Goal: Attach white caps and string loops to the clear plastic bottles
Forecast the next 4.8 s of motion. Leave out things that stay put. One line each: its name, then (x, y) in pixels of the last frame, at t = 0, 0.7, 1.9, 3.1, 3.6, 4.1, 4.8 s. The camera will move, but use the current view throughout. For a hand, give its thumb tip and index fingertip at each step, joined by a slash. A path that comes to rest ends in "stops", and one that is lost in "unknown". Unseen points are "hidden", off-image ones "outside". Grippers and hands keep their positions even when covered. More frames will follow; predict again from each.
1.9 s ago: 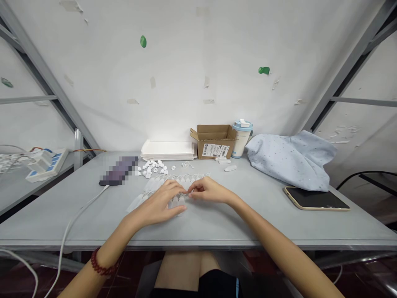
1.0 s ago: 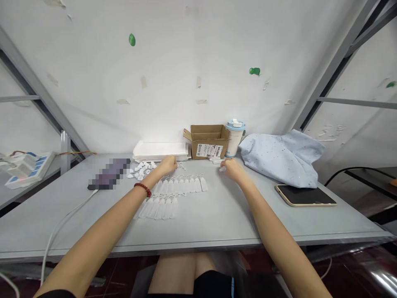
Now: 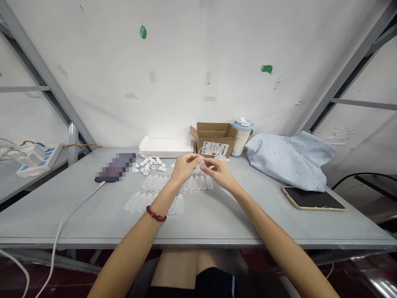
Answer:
clear plastic bottle: (203, 165) (202, 163) (202, 163) (208, 167) (204, 174) (191, 199) (186, 205)
thin string loop: (201, 151) (198, 152) (200, 158) (206, 157) (202, 166) (190, 189) hidden
left hand: (204, 156)/(203, 158) (202, 156)/(202, 160) (202, 157)/(203, 161) (209, 170)/(213, 160) (204, 179)/(207, 167) (192, 209)/(197, 193) (187, 214)/(192, 200)
right hand: (202, 167)/(198, 164) (201, 166)/(200, 162) (203, 166)/(201, 160) (206, 161)/(205, 160) (202, 169)/(202, 170) (194, 194)/(195, 198) (193, 202)/(192, 206)

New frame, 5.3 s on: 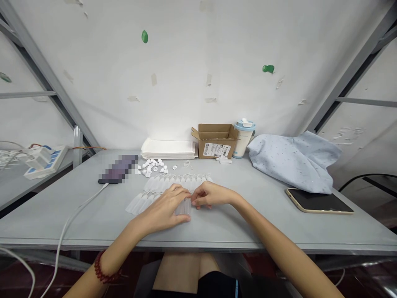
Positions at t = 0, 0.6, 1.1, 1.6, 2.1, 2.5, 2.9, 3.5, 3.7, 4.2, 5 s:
clear plastic bottle: (226, 161) (226, 161) (226, 161) (224, 162) (219, 160) (207, 163) (202, 164) (203, 163) (204, 164) stops
thin string loop: hidden hidden hidden (190, 162) (194, 163) (200, 163) (200, 161) (200, 162) (200, 162) (201, 163) (204, 161)
left hand: (190, 218)/(194, 202) (196, 183)/(196, 180) unknown
right hand: (195, 205)/(194, 208) (201, 182)/(199, 187) (233, 166)/(227, 163) (231, 168)/(223, 160) (224, 166)/(218, 156) (208, 165)/(208, 160) (208, 164)/(210, 162) (207, 163)/(210, 163) (206, 164)/(209, 164) (202, 168)/(203, 164) (204, 164)/(202, 164)

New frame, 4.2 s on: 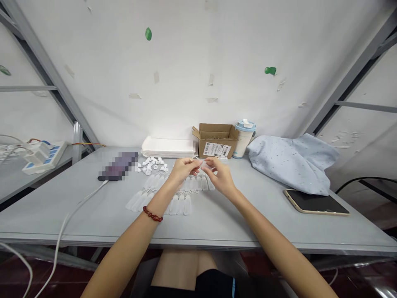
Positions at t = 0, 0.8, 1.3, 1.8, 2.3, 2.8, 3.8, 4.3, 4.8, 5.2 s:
clear plastic bottle: (204, 166) (205, 165) (208, 168) (204, 183) (195, 205) stops
thin string loop: (201, 162) (204, 161) (206, 160) (203, 174) (196, 193) stops
left hand: (205, 161)/(201, 167) (204, 165)/(205, 163) (210, 174)/(212, 162) (204, 189)/(208, 178) (197, 216)/(199, 200) (195, 216)/(198, 202) (191, 176)/(192, 175) (186, 165)/(193, 164) unknown
right hand: (203, 167)/(204, 163) (205, 163)/(203, 163) (206, 162)/(204, 164) (203, 178)/(204, 183) (199, 203)/(203, 206) (200, 202)/(202, 206) (215, 168)/(214, 172) (227, 164)/(222, 157) stops

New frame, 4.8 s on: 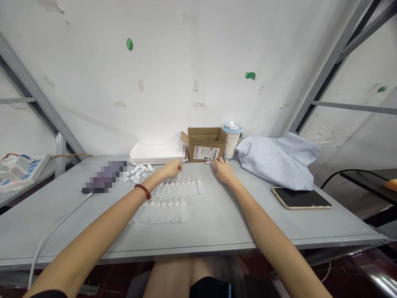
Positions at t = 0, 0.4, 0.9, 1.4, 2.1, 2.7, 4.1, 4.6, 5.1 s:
clear plastic bottle: (210, 162) (211, 164) (202, 164) (186, 170) (182, 172) (181, 173) (177, 170) stops
right hand: (217, 168)/(213, 161) (215, 168)/(213, 163) (209, 166)/(204, 162) (194, 172)/(190, 169) (194, 171)/(191, 169) (194, 170)/(192, 169) stops

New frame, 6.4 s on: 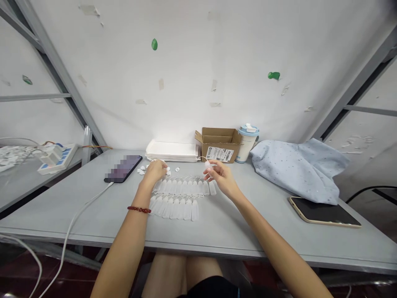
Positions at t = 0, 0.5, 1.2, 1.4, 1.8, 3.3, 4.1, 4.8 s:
clear plastic bottle: (208, 167) (202, 171) (203, 171) (202, 172) (203, 173) (206, 172) stops
white cap: hidden (168, 169) (197, 170) (196, 170) (199, 171) (199, 172) (201, 172) (203, 172)
thin string loop: (203, 159) (196, 165) (200, 165) (199, 166) hidden hidden hidden hidden
left hand: (164, 171)/(167, 168) (167, 175)/(171, 173) (202, 169)/(202, 172) (202, 167)/(202, 170) (204, 168)/(202, 174) (203, 167)/(202, 173) (206, 171)/(205, 174) (206, 169)/(204, 179)
right hand: (207, 167)/(206, 163) (201, 175)/(200, 171) (205, 173)/(203, 168) (205, 173)/(201, 169) (206, 171)/(200, 171) (205, 171)/(206, 170) (209, 166)/(213, 176) (210, 166)/(209, 171)

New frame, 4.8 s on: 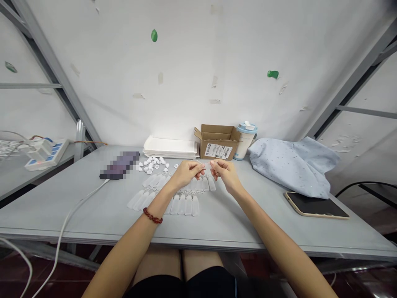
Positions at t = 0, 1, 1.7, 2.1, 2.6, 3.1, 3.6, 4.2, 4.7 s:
clear plastic bottle: (208, 166) (210, 164) (209, 166) (214, 160) (214, 165) (215, 163) (215, 163) hidden hidden
clear plastic bottle: (212, 184) (212, 184) (212, 184) (212, 184) (212, 184) (212, 184) (212, 184) (212, 172) (208, 172)
white cap: (204, 166) (204, 165) (204, 166) (209, 158) (211, 164) (212, 163) (212, 163) hidden hidden
white cap: hidden hidden hidden hidden hidden (175, 162) (193, 164) (197, 167) (200, 167)
left hand: (207, 165)/(204, 175) (205, 161)/(202, 172) (206, 168)/(205, 171) (171, 164)/(175, 167) (164, 170)/(168, 169) (176, 165)/(176, 161) (196, 167)/(194, 165) (199, 167)/(200, 165) (202, 166)/(201, 164)
right hand: (210, 161)/(209, 167) (209, 163)/(207, 165) (210, 161)/(217, 172) (217, 159)/(214, 162) (220, 167)/(215, 162) (215, 168)/(214, 169) (211, 182)/(217, 186) (210, 170)/(215, 176) (208, 168)/(207, 176)

